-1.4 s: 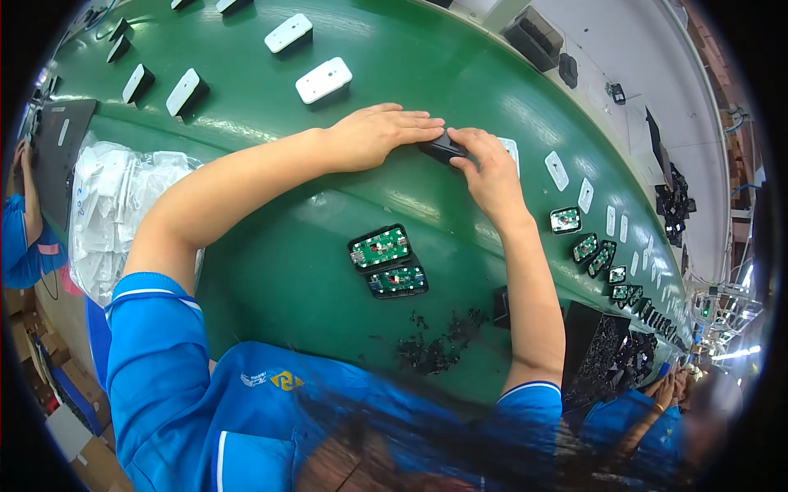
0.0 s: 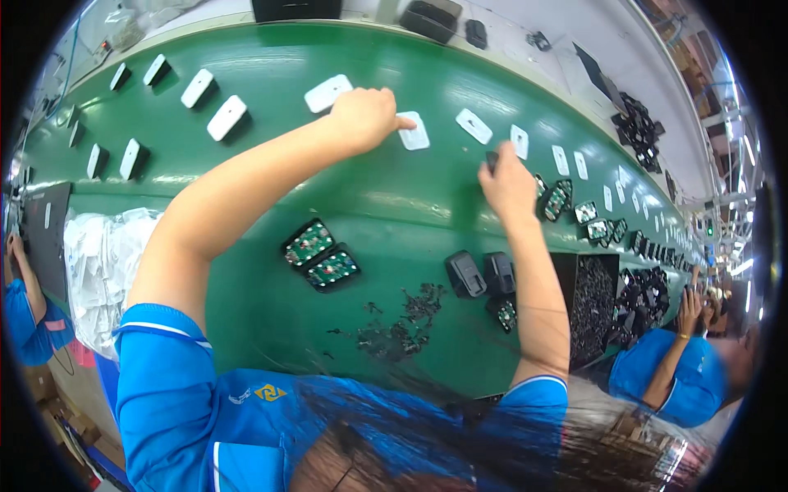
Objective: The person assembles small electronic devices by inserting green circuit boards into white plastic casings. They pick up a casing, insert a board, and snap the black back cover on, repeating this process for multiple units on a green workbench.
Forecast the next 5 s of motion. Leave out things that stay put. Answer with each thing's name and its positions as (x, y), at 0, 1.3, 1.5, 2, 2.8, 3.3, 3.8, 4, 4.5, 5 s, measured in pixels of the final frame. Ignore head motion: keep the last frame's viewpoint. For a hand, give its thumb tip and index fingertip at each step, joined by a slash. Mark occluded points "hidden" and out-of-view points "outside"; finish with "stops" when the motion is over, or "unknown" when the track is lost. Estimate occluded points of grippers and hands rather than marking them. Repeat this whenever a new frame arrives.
black housing with circuit board: (495, 164) (435, 169) (418, 172) (402, 174) (375, 152) (332, 166) stops
white plastic cover: (412, 130) (403, 173) (402, 180) (393, 163) (380, 138) (326, 152) stops
left hand: (410, 127)/(375, 107) (390, 165)/(423, 149) (373, 164)/(414, 159) (347, 170)/(396, 164) (375, 135)/(364, 144) (303, 151)/(287, 134) (154, 349)/(150, 341) (138, 325)/(128, 317) (117, 289)/(115, 282) (225, 344)/(218, 306)
right hand: (482, 169)/(501, 155) (444, 189)/(452, 160) (428, 185)/(433, 157) (413, 191)/(412, 160) (484, 154)/(484, 150) (390, 282)/(400, 269) (296, 323)/(294, 316) (286, 320)/(286, 313) (407, 313)/(410, 307) (370, 304)/(380, 299)

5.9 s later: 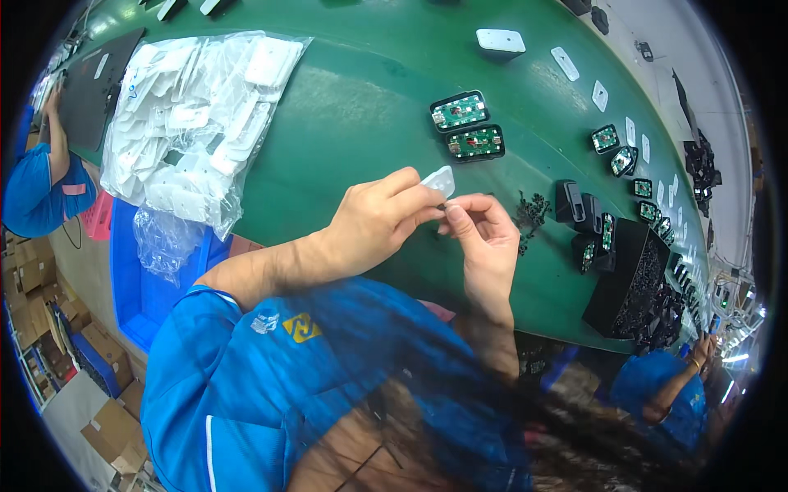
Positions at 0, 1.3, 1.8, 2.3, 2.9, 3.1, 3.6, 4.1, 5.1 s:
black housing with circuit board: (459, 111) (459, 111) (459, 111) (459, 111) (459, 111) (459, 111) (467, 117) (479, 98) (379, 133)
white plastic cover: (436, 186) (419, 211) (429, 192) (424, 190) (420, 196) (421, 191) (377, 154) (380, 145) hidden
small black plastic button: (443, 207) (445, 190) (423, 192) (418, 192) (412, 191) (410, 190) (377, 143) hidden hidden
left hand: (430, 211)/(439, 195) (418, 199)/(418, 206) (407, 188)/(415, 187) (413, 200)/(411, 196) (407, 197)/(405, 197) (395, 186)/(407, 181) (374, 128)/(380, 120) (377, 177)/(373, 135) (333, 155)/(355, 121)
right hand: (451, 210)/(450, 205) (448, 197)/(455, 193) (430, 209)/(438, 205) (417, 207)/(426, 209) (416, 201)/(434, 199) (415, 195)/(433, 195) (474, 98)/(492, 104) (492, 102)/(501, 104) (388, 146)/(377, 113)

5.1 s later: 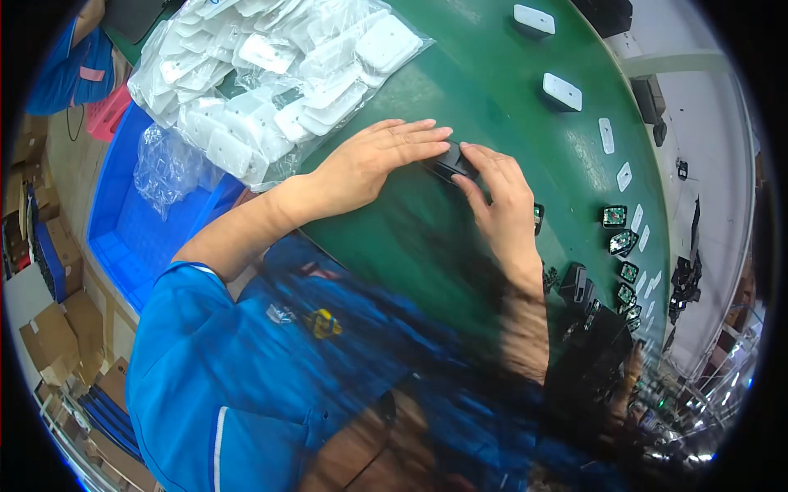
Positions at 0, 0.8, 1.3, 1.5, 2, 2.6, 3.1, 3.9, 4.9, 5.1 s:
black housing with circuit board: (454, 162) (447, 163) (493, 72) (486, 48) (483, 39) (490, 38) stops
white plastic cover: hidden hidden (498, 59) (489, 34) (485, 25) stops
black housing with circuit board: (538, 218) (538, 218) (538, 218) (538, 218) (538, 218) (522, 223) (529, 224) stops
white plastic cover: hidden hidden hidden hidden hidden hidden hidden (466, 262) (515, 266) (504, 272)
left hand: (405, 165)/(444, 145) (408, 174)/(439, 148) (485, 56)/(476, 46) (483, 25)/(469, 25) (470, 19)/(454, 8) (242, 109)/(231, 102) (234, 82)/(228, 70) (460, 253)/(478, 247) (508, 274)/(525, 264) (509, 273)/(515, 267)
right hand: (459, 179)/(466, 147) (454, 178)/(460, 150) (566, 169)/(568, 156) (587, 200)/(587, 190) (508, 240)/(537, 196) (530, 233)/(545, 210) (558, 266)/(565, 252) (518, 271)/(533, 269) (521, 281)/(520, 273) (515, 279)/(518, 274)

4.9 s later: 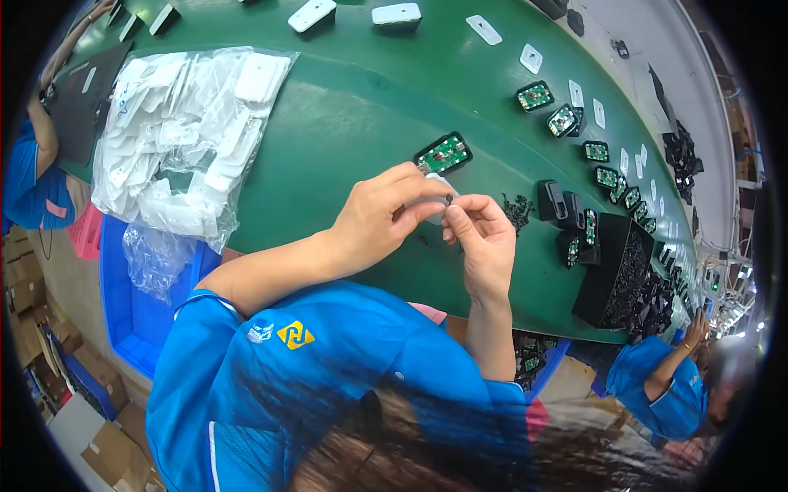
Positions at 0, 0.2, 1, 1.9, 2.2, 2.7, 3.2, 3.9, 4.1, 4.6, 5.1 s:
black housing with circuit board: (442, 155) (442, 155) (442, 155) (442, 155) (442, 155) (445, 154) (462, 160) (373, 154) (367, 161) (380, 153) (367, 59)
white plastic cover: (436, 197) (429, 209) (435, 193) (425, 199) (423, 194) (367, 164) (370, 159) (341, 165) (344, 141) (352, 87) (361, 44)
small black plastic button: (448, 199) (444, 200) (428, 198) (420, 196) (417, 195) (372, 155) hidden hidden hidden hidden hidden
left hand: (434, 209)/(445, 190) (433, 207)/(437, 199) (415, 202)/(420, 198) (417, 205)/(411, 204) (401, 193)/(414, 178) (369, 138)/(376, 136) (369, 166)/(376, 132) (335, 165)/(356, 135) (335, 174)/(361, 147) (365, 180)/(368, 145) (356, 44)/(348, 39)
right hand: (452, 209)/(451, 204) (447, 211)/(449, 205) (435, 208)/(445, 212) (424, 210)/(439, 196) (420, 202)/(438, 195) (446, 164)/(460, 133) (461, 186)/(480, 168) (394, 168)/(385, 140) (390, 170)/(378, 143) (396, 161)/(382, 137) (462, 96)/(457, 88)

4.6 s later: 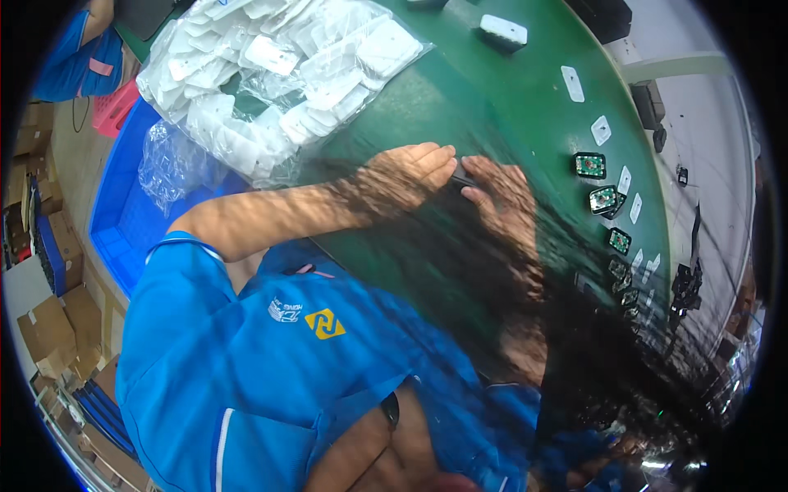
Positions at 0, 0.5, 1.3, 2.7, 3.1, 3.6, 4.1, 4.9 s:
black housing with circuit board: (461, 177) (494, 83) (528, 41) stops
white plastic cover: (477, 109) (503, 70) (535, 26) stops
black housing with circuit board: (589, 165) (589, 165) (576, 158) (609, 143) (576, 109) (573, 103) (585, 111) (591, 102)
white plastic cover: (573, 84) (573, 84) (573, 84) (571, 113) (567, 111) hidden hidden (597, 91)
black housing with circuit board: (603, 198) (603, 198) (603, 198) (603, 198) (603, 198) (603, 198) (574, 184) (573, 193)
left hand: (430, 191)/(452, 162) (481, 61)/(473, 50) (486, 30)/(481, 10) (537, 99)/(580, 100) (521, 94)/(566, 95) (517, 85)/(558, 93) (544, 105)/(561, 90) (562, 84)/(555, 59)
right hand: (468, 189)/(468, 162) (552, 163)/(549, 151) (581, 170)/(587, 145) (588, 160)/(610, 137) (567, 122)/(577, 100) (561, 120)/(567, 99) (565, 109)/(568, 93) (572, 199)/(590, 188)

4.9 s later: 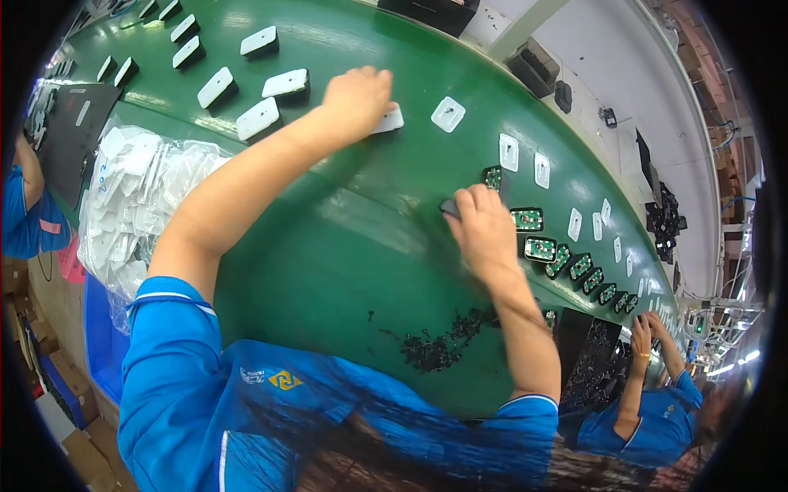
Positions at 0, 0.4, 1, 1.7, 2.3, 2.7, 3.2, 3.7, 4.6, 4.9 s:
black housing with circuit board: (454, 209) (443, 247) (442, 168) (429, 167) (436, 147) (427, 162) stops
white plastic cover: (448, 114) (455, 113) (419, 170) (427, 165) (433, 161) (427, 149) stops
black housing with circuit board: (495, 182) (495, 182) (495, 182) (495, 182) (495, 182) (491, 193) (533, 286) (495, 412) outside outside
left hand: (394, 108)/(377, 88) (447, 132)/(440, 112) (390, 170)/(427, 140) (383, 172)/(420, 153) (424, 155)/(424, 139) (423, 144)/(413, 138) (479, 283)/(507, 227) (466, 328)/(477, 332) (452, 422)/(482, 394) (442, 429)/(474, 400)
right hand: (449, 218)/(459, 199) (433, 272)/(441, 238) (448, 189)/(459, 161) (428, 178)/(433, 152) (474, 143)/(482, 135) (478, 182)/(486, 166) (520, 269)/(520, 259) (474, 373)/(486, 360) (467, 408)/(473, 406) (458, 420)/(470, 427)

